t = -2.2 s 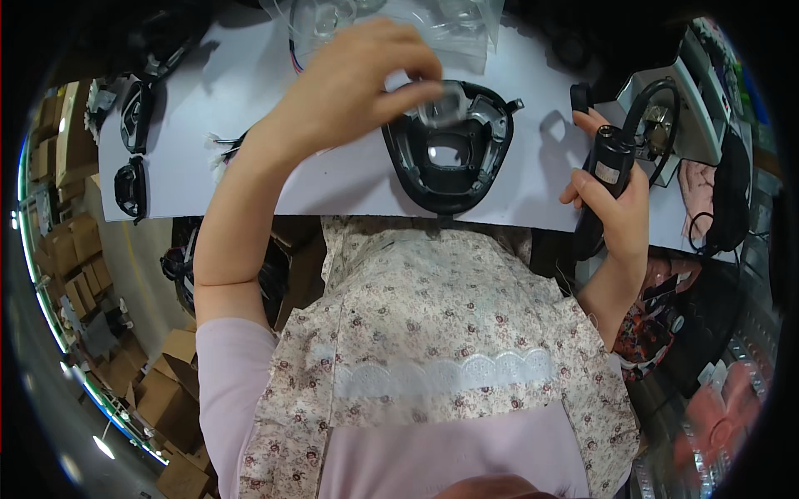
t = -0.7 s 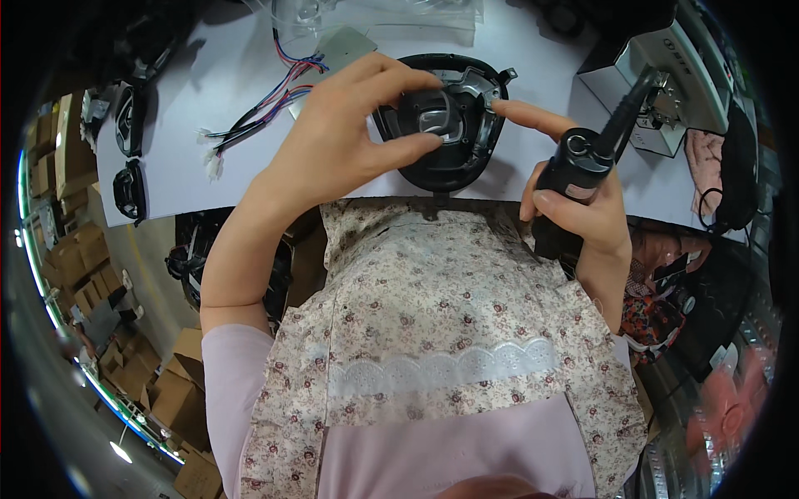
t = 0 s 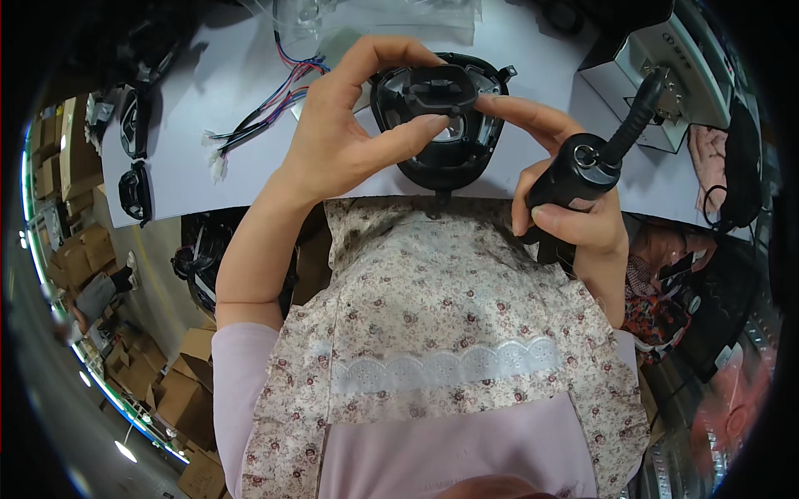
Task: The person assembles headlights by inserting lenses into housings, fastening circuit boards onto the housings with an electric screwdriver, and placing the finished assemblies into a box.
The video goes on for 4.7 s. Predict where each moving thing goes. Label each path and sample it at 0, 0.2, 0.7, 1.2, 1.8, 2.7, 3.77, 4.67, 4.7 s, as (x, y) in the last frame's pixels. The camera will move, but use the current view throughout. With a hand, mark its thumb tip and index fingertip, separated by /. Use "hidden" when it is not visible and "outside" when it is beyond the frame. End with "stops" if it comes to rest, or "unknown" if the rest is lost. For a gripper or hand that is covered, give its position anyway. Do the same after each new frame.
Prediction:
black electric screwdriver: (568, 185) (563, 176) (550, 181) (548, 184) (557, 177) (582, 166) (747, 187) (739, 147) (735, 143)
black headlight housing: (439, 122) (439, 122) (439, 122) (439, 122) (453, 122) (459, 118) stops
black lens retainer ring: (439, 91) (434, 111) (441, 123) (442, 123) (452, 122) (463, 118) stops
silver circuit board with wires: (306, 95) (306, 95) (306, 95) (306, 95) (306, 95) (330, 95) (335, 91) (306, 66) (300, 70)
left hand: (436, 124)/(429, 60) (422, 139)/(428, 80) (430, 149)/(449, 90) (435, 146)/(444, 97) (447, 145)/(453, 97) (328, 114)/(309, 75) (319, 128)/(297, 99) (311, 118)/(288, 88) (309, 114)/(284, 80)
right hand: (548, 212)/(505, 108) (541, 195)/(512, 104) (518, 182)/(501, 109) (516, 181)/(500, 112) (525, 173)/(510, 104) (558, 167)/(546, 105) unknown

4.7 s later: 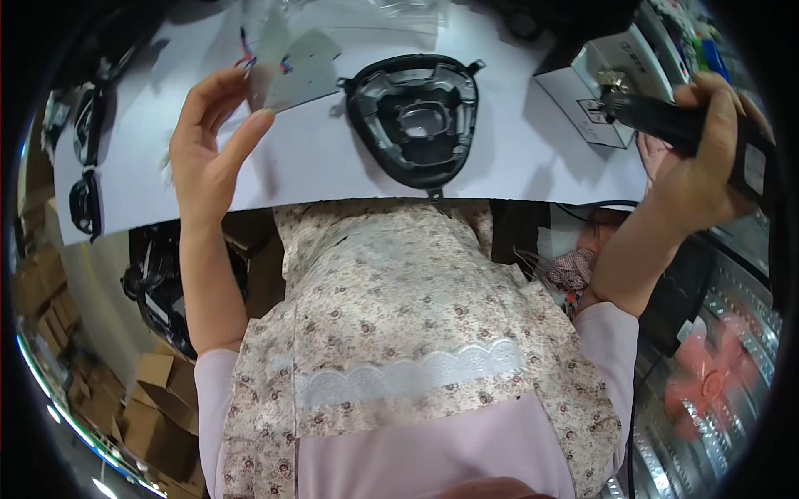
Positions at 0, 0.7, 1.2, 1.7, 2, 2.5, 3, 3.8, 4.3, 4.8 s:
black electric screwdriver: (684, 131) (649, 127) (568, 79) (545, 62) (495, 53) (704, 149) (697, 128) (466, 47) (405, 62) (650, 80)
black headlight housing: (415, 120) (415, 120) (419, 127) (417, 129) (419, 126) (415, 126) (411, 125) (424, 132) (429, 135) (438, 109)
silver circuit board with wires: (266, 69) (418, 77) (425, 97) (420, 99) (423, 98) (440, 103) (438, 104) (404, 107) (415, 115) (394, 130)
left hand: (267, 117)/(244, 82) (378, 116)/(378, 68) (384, 136)/(394, 88) (382, 140)/(396, 92) (384, 135)/(398, 89) (386, 142)/(392, 98) (383, 140)/(387, 88) (377, 132)/(376, 88) (379, 135)/(390, 87) (429, 174)/(416, 163)

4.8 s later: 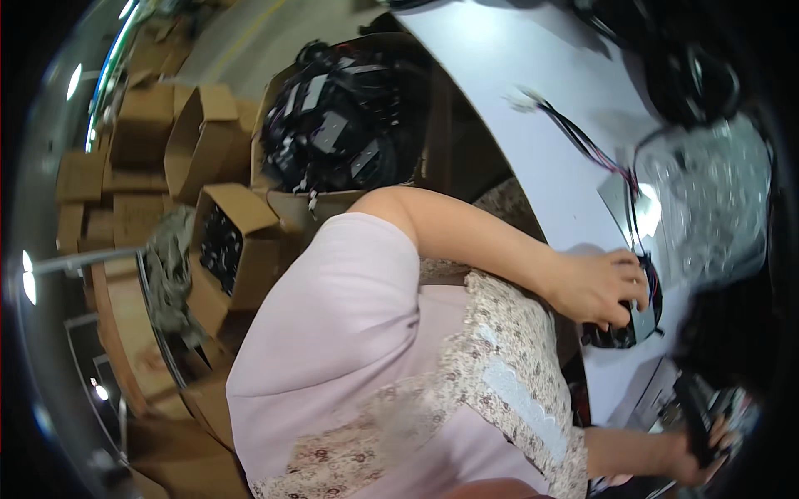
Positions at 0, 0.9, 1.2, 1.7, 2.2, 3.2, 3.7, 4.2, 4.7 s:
black electric screwdriver: (694, 418) (707, 393) (707, 385) (686, 420) (661, 374) (665, 397) (653, 426) (653, 383) (655, 341)
black headlight housing: (624, 306) (277, 155) (280, 164) hidden hidden hidden hidden hidden hidden
black headlight housing: outside outside outside outside (528, 82) (661, 345) (612, 303) (626, 294) (626, 294)
black lens retainer ring: hidden hidden hidden hidden hidden hidden (681, 393) (691, 305) (686, 317)
left hand: (601, 333)/(607, 322) (248, 145)/(245, 148) (252, 140)/(247, 143) (428, 2)/outside (488, 38)/(488, 32) (659, 358)/(654, 336) (579, 348)/(617, 345) (647, 290)/(662, 274) (687, 240)/(691, 227)

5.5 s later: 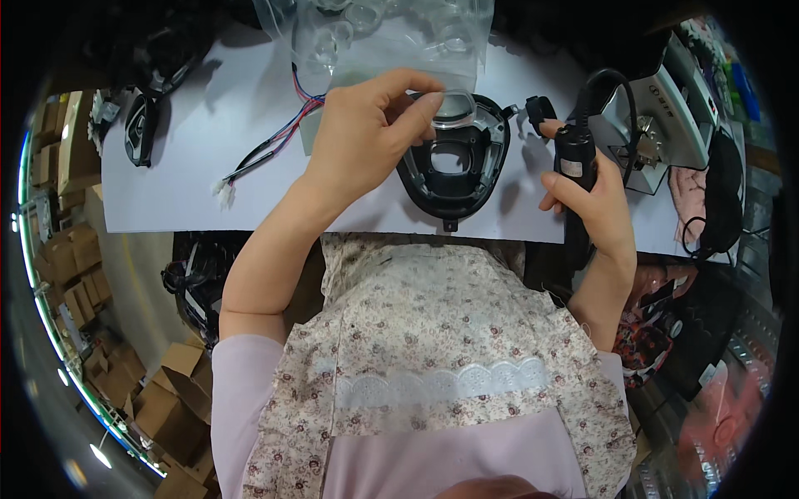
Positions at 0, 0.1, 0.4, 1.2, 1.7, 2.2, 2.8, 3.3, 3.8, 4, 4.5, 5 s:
black electric screwdriver: (576, 185) (576, 189) (575, 192) (574, 197) (576, 200) (577, 234) (544, 216) (544, 216) (543, 215) (543, 216) (631, 217) (724, 222)
clear plastic lens: (453, 109) (453, 117) (451, 112) (457, 157) (451, 158) (451, 158) (451, 158) (451, 158) (453, 164) (452, 162) (461, 164) (461, 164)
black lens retainer ring: (541, 115) (542, 117) (544, 120) (549, 124) (549, 126) (514, 136) (458, 155) (454, 161) (454, 163) (452, 162) (461, 162) (461, 162)
silver circuit board with wires: (312, 130) (312, 130) (312, 130) (312, 130) (312, 130) (312, 130) (312, 130) (312, 130) (312, 130) (312, 130) (342, 126) (323, 121)
left hand: (435, 102)/(438, 91) (437, 105)/(438, 98) (441, 101)/(448, 89) (455, 146)/(487, 133) (450, 143)/(487, 114) (470, 174)/(476, 101) (446, 174)/(464, 128) (449, 183)/(460, 133) (440, 185)/(438, 133) (438, 178)/(429, 134) (322, 156)/(313, 108) (302, 137)/(288, 96)
right hand: (546, 175)/(545, 131) (546, 177)/(546, 132) (547, 179)/(547, 136) (546, 187)/(548, 148) (551, 189)/(550, 148) (561, 254)/(533, 176) (515, 225)/(500, 160) (515, 220)/(500, 157) (517, 212)/(503, 157) (519, 210)/(505, 152) (627, 225)/(616, 148) unknown

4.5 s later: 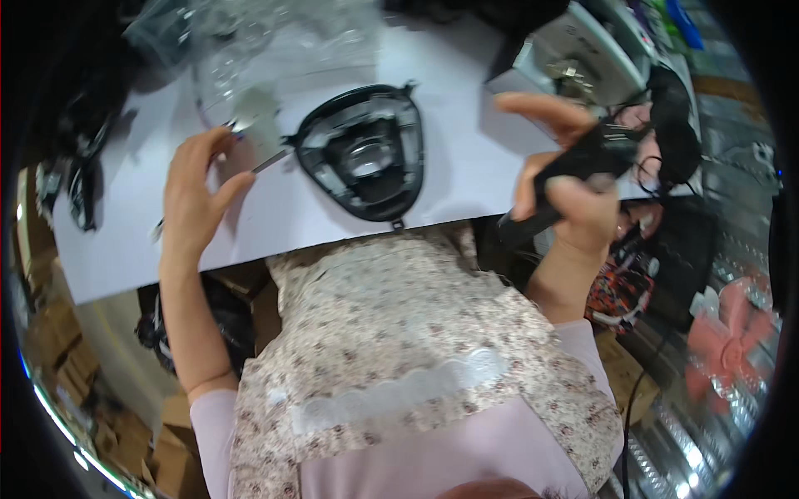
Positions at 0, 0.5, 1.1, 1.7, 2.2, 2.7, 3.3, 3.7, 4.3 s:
black electric screwdriver: (574, 175) (687, 162) (665, 139) (560, 95) (505, 78) (453, 83) (323, 126) (671, 113) (685, 128)
black headlight housing: (362, 152) (362, 152) (362, 152) (373, 160) (377, 159) (378, 159) (379, 158) (374, 155) (366, 155)
silver circuit board with wires: (256, 143) (238, 142) (267, 107) (371, 131) (374, 134) (375, 135) (378, 133) (380, 138) (366, 143)
left hand: (245, 177)/(227, 131) (223, 162)/(203, 124) (257, 143)/(237, 112) (357, 160)/(350, 128) (363, 167)/(350, 135) (367, 169)/(360, 133) (366, 165)/(359, 135) (359, 175)/(347, 126) (333, 180)/(319, 120)
right hand: (569, 184)/(544, 103) (755, 203)/(756, 170) (740, 125)/(724, 91) (703, 47)/(679, 11) (660, 36)/outside (603, 21)/outside (342, 57)/outside unknown

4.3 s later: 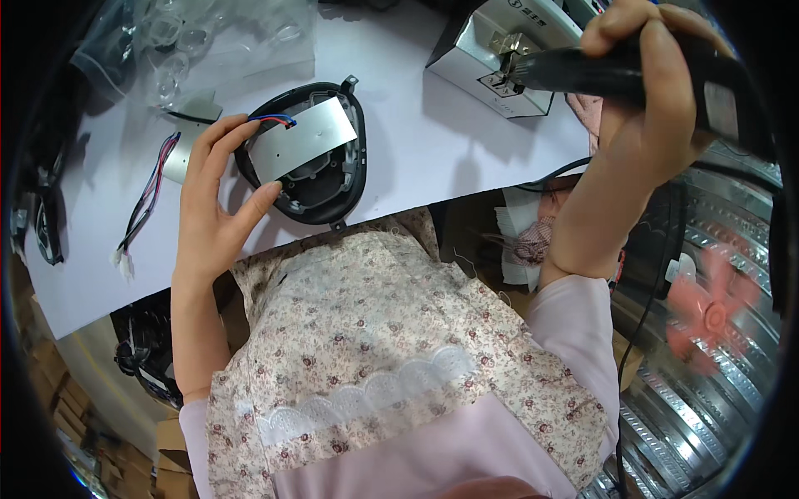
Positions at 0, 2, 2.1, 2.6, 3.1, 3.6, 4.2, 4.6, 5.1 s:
black electric screwdriver: (637, 81) (575, 37) (572, 35) (528, 3) (585, 30) (544, 10) (519, 45) (343, 118) (420, 122)
black headlight housing: (303, 152) (338, 151) (337, 149) (306, 187) (97, 354) (122, 301) hidden hidden hidden
black headlight housing: hidden hidden hidden (44, 156) (44, 156) (44, 156) (44, 156) (44, 156) (51, 130)
silver circuit board with wires: (302, 140) (338, 134) (343, 135) (290, 173) hidden hidden hidden hidden hidden
silver circuit board with wires: (184, 152) (184, 152) (184, 152) (184, 152) (184, 152) (184, 152) (184, 152) (207, 172) (196, 142)
silver circuit board with wires: hidden hidden hidden hidden (160, 188) (160, 188) (160, 188) (173, 177) (142, 169)
left hand: (274, 183)/(254, 123) (350, 194)/(334, 165) (353, 198)/(336, 173) (316, 221)/(301, 214) (110, 371)/(104, 363) (116, 325)/(115, 320) (104, 310)/(94, 308) (226, 236)/(209, 205) unknown

